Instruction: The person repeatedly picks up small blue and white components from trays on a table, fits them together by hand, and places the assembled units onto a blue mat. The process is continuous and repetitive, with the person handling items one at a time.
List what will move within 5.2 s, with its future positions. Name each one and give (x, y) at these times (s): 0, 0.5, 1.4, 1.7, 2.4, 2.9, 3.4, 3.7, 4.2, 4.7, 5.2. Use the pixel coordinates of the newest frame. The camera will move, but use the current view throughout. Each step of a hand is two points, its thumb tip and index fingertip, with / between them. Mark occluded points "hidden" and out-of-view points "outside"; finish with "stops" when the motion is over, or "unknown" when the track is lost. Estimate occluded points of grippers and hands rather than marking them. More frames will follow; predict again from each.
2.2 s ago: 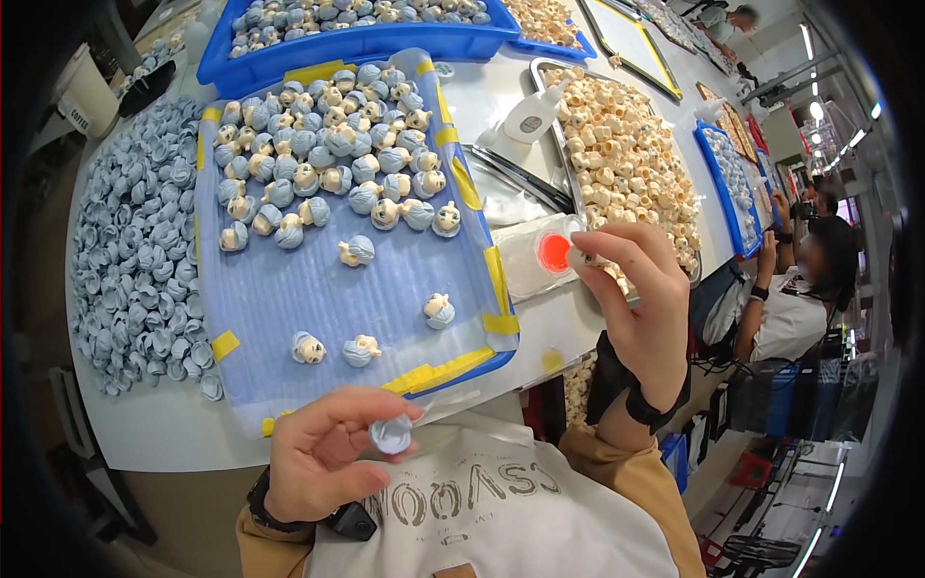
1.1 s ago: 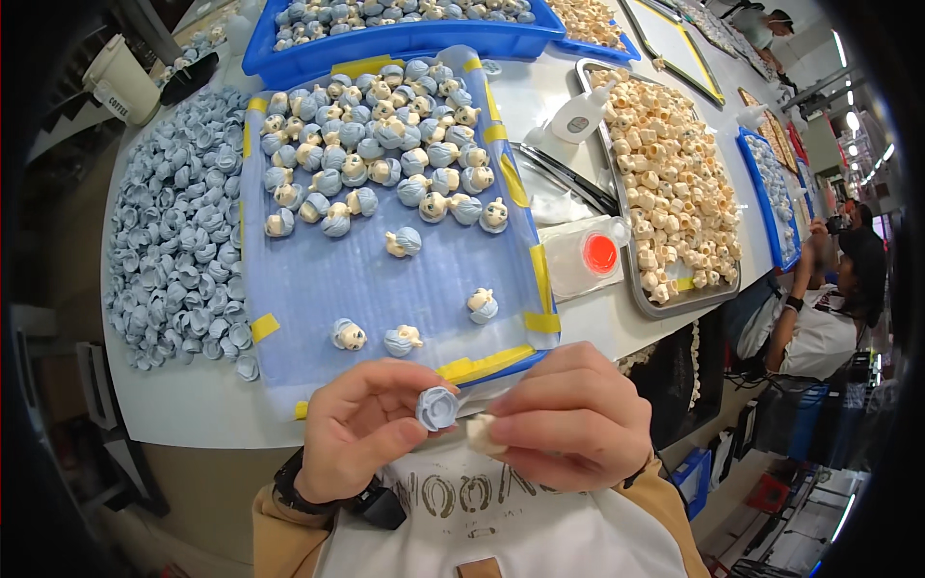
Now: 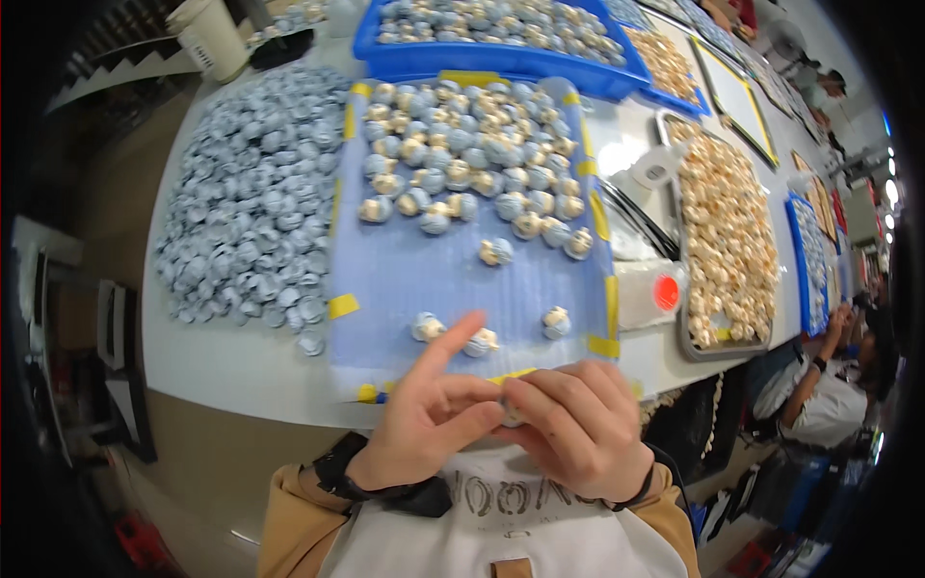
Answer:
cream doll head: (512, 413) (509, 341) hidden hidden hidden (557, 321) stops
light blue doll hair cap: hidden hidden hidden hidden (215, 360) (215, 360) (226, 378) (220, 377) (221, 423) (353, 403) (388, 432)
left hand: (494, 416)/(476, 322) (180, 360)/(146, 318) (160, 288)/(163, 264) (145, 302)/(149, 273) (185, 341)/(166, 299) (253, 363)/(199, 331) (236, 358)/(222, 359) (231, 355)/(223, 359) (210, 380)/(235, 406) (355, 340)/(388, 348) (432, 414)/(473, 410)
right hand: (506, 427)/(518, 387) (531, 369)/(532, 304) (527, 401)/(538, 320) (528, 405)/(539, 327) (541, 405)/(548, 333) (571, 404)/(574, 349) (568, 401)/(574, 354) (571, 396)/(575, 353) (760, 292)/(766, 280) (734, 287)/(741, 272) (755, 314)/(759, 305)

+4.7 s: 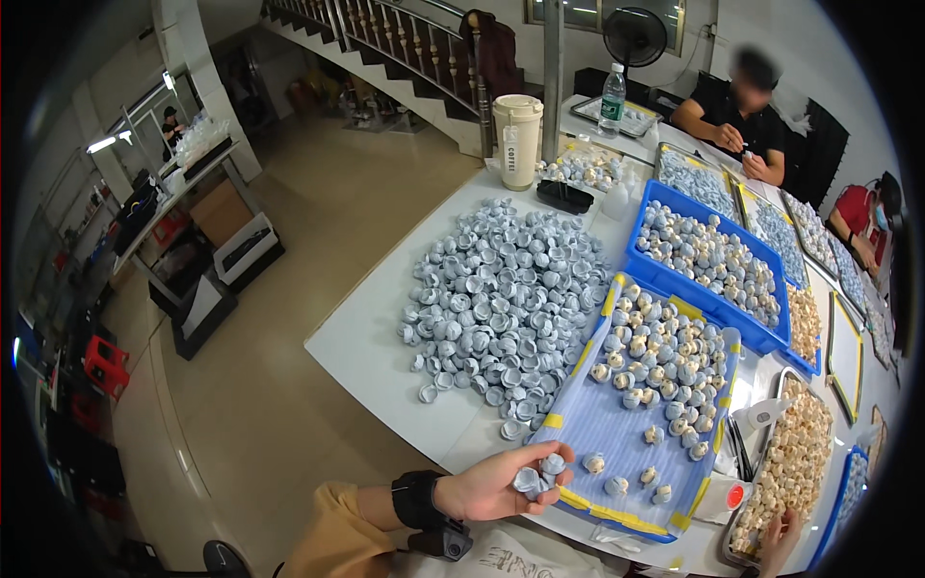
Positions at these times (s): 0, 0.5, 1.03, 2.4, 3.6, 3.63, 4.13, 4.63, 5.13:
cream doll head: hidden (787, 529) hidden (750, 532) (654, 535) (653, 530) (611, 523) (624, 531) (648, 504)
light blue doll hair cap: (552, 464) hidden hidden (594, 524) (616, 519) (617, 520) (606, 516) (595, 528) (640, 506)
light blue doll hair cap: (538, 487) hidden hidden hidden (592, 504) (593, 505) (581, 509) (571, 513) (575, 473)
light blue doll hair cap: (526, 480) (547, 507) (592, 528) hidden (579, 506) (579, 507) (565, 511) (565, 517) (571, 492)
left hand: (550, 443)/(568, 459) (583, 507)/(599, 519) (610, 555)/(630, 541) (587, 516)/(610, 522) (597, 534)/(615, 501) (596, 537)/(614, 502) (575, 528)/(577, 505) (578, 545)/(590, 499) (574, 466)/(586, 456)
right hand: (776, 520)/(787, 510) (781, 533)/(787, 529) (616, 555)/(630, 540) (736, 544)/(761, 523) (630, 555)/(667, 529) (622, 553)/(658, 526) (612, 544)/(640, 534) (587, 555)/(625, 522) (627, 519)/(653, 502)

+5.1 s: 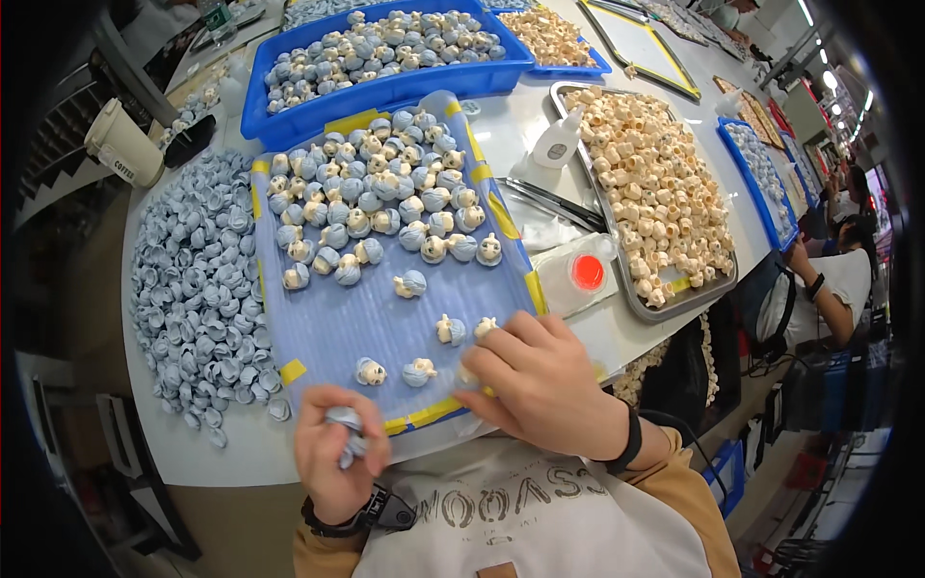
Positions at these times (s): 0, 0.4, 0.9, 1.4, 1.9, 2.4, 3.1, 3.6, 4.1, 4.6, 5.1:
cream doll head: (468, 374) (469, 355) stops
cream doll head: hidden hidden (686, 257) (624, 319) (453, 444) (527, 367) (600, 275) (494, 445) (461, 440) (447, 424) (443, 363)
light blue doll hair cap: (464, 380) (462, 355) stops
light blue doll hair cap: (344, 419) (372, 457) (389, 458) (448, 454) (427, 443) (432, 439) (423, 420) (450, 430) (448, 442) (439, 429) (436, 360)
light blue doll hair cap: hidden hidden hidden (415, 460) hidden hidden (391, 439) (404, 437) (414, 440) (390, 435) (364, 429)
light blue doll hair cap: (351, 448) (341, 467) (363, 470) (400, 473) (401, 460) (399, 463) (378, 453) (394, 451) (396, 453) (314, 450) (357, 453)
left hand: (331, 418)/(342, 388) (364, 456)/(390, 438) (401, 463)/(415, 434) (439, 467)/(456, 428) (445, 458)/(447, 425) (432, 451)/(452, 418) (425, 444)/(426, 399) (465, 456)/(435, 405) (465, 466)/(431, 387) (334, 434)/(342, 441) (353, 430)/(365, 403)
right hand: (470, 397)/(478, 360) (693, 282)/(701, 255) (676, 263)/(683, 250) (564, 453)/(559, 422) (474, 453)/(456, 438) (532, 398)/(530, 363) (607, 286)/(604, 262) (502, 457)/(494, 432) (475, 468)/(445, 419) (453, 449)/(443, 399) (701, 271)/(712, 254)

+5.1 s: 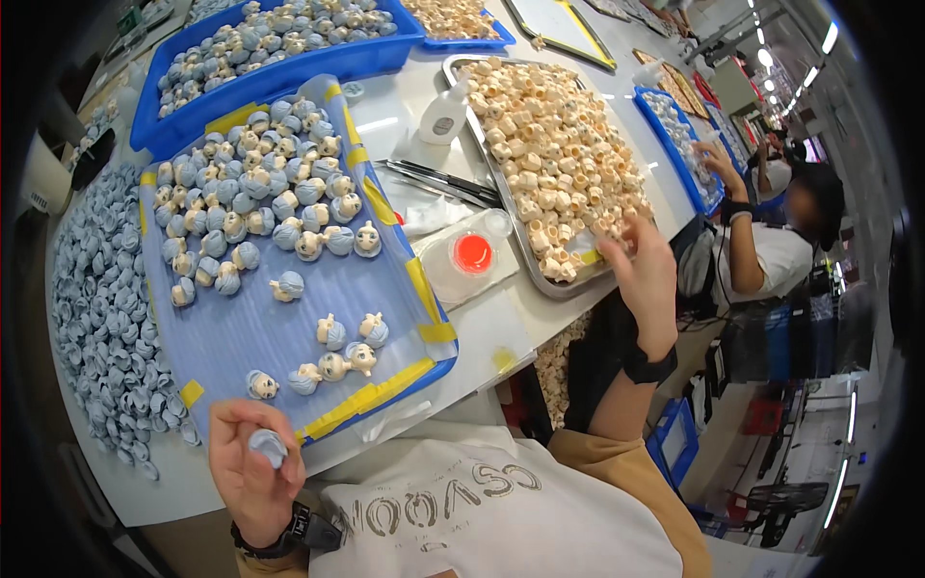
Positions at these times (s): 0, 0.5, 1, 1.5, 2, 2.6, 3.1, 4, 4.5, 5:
cream doll head: hidden (515, 253) (495, 257) (362, 448) (352, 450) (377, 356) (345, 269) stops
cream doll head: hidden hidden hidden hidden hidden hidden (603, 234) (377, 489) (543, 312) (515, 252)
light blue doll hair cap: (266, 447) (334, 461) (336, 449) (355, 434) (361, 446) (346, 348) (342, 264) stops
light blue doll hair cap: (270, 473) (313, 470) (322, 465) (331, 461) (347, 475) (285, 502) (356, 484) (354, 486) (364, 470) (359, 453)
left hand: (245, 451)/(261, 419) (314, 470)/(349, 441) (322, 468)/(336, 422) (340, 460)/(330, 404) (354, 467)/(301, 382) (237, 502)/(254, 477) (321, 497)/(359, 464) (343, 504)/(372, 480) (326, 478)/(369, 459) (347, 471)/(339, 428)
right hand: (617, 242)/(628, 224) (528, 268)/(520, 233) (507, 272)/(503, 246) (382, 457)/(354, 427) (362, 486)/(340, 421) (394, 375)/(359, 331) (598, 249)/(606, 226) (369, 505)/(354, 491) (504, 338)/(502, 297) (502, 262)/(498, 237)

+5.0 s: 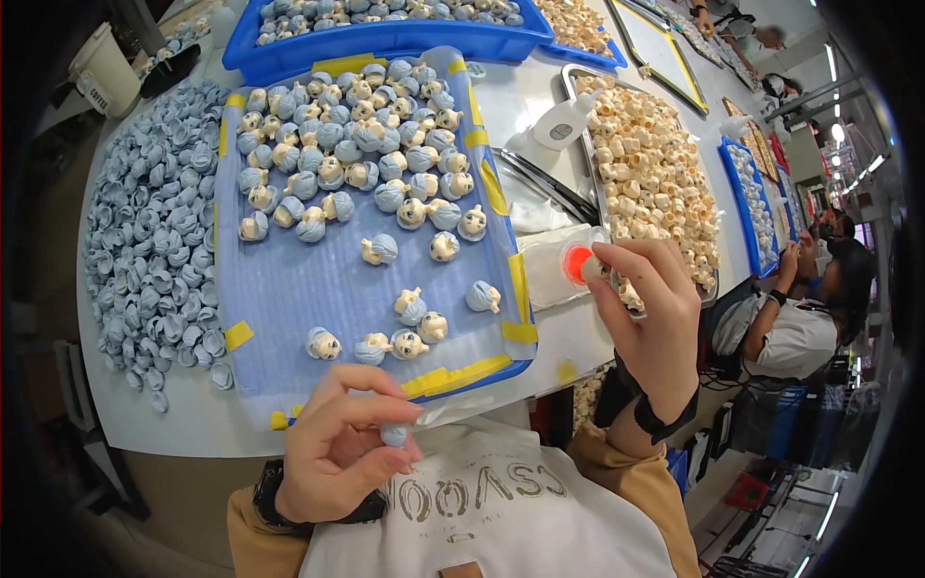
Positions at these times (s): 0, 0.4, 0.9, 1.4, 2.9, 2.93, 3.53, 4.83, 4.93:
cream doll head: (594, 269) (594, 269) (593, 268) (608, 277) hidden hidden (287, 247) stops
light blue doll hair cap: (393, 432) (398, 424) (405, 424) (410, 421) hidden hidden (282, 259) stops
small white tissue: (457, 407) (457, 407) (457, 407) (457, 407) (457, 407) (457, 407) (457, 407) (485, 329) (496, 333)
left hand: (405, 456)/(409, 410) (399, 451)/(397, 399) (402, 454)/(405, 406) (405, 455)/(396, 393) (271, 470)/(234, 364) (248, 468)/(215, 367) (157, 385)/(118, 356) (150, 389)/(120, 371) (151, 386)/(120, 368)
right hand: (600, 278)/(606, 254) (600, 278)/(608, 255) (600, 279)/(601, 253) (606, 296)/(627, 267) (438, 394)/(426, 342) (432, 384)/(414, 327) (662, 308)/(661, 289) (511, 358)/(502, 348) (532, 367)/(516, 349)

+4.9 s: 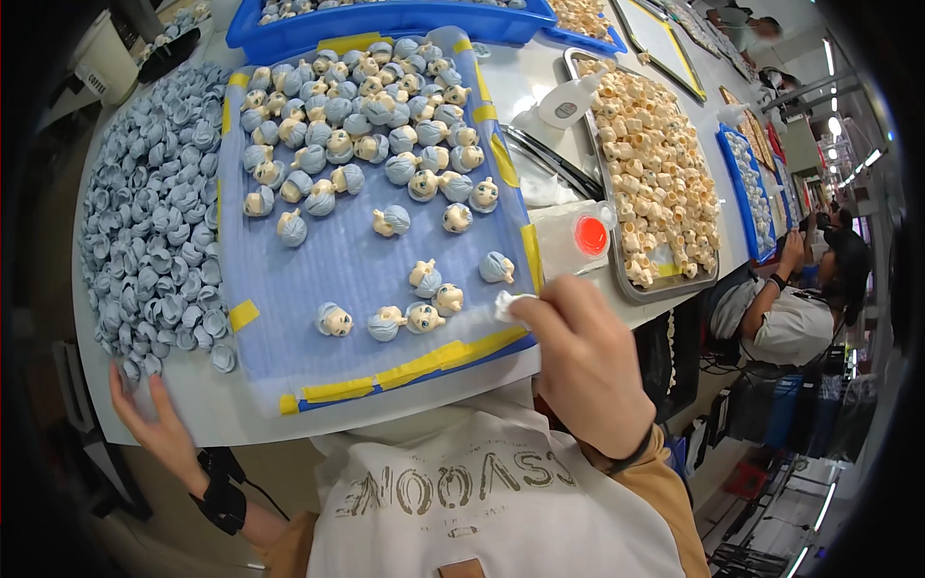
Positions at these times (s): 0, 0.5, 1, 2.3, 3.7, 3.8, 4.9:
small white tissue: (507, 305) (417, 401) (442, 394) stops
bunch of light blue hair caps: (140, 367) (144, 386) (162, 385) (162, 392) (176, 373) (177, 373) (193, 410)
cream doll head: hidden hidden hidden (685, 264) (695, 263) (695, 263) (699, 280)
left hand: (148, 378)/(116, 361) (156, 376)/(124, 358) (180, 370)/(125, 353) (173, 377)/(151, 374) (188, 355)/(172, 342) (190, 356)/(174, 342) (197, 397)/(188, 384)
right hand: (544, 340)/(527, 321) (460, 420)/(446, 402) (636, 327)/(633, 304) (674, 264)/(681, 258) (689, 266)/(697, 250) (689, 265)/(697, 251) (693, 292)/(699, 262)

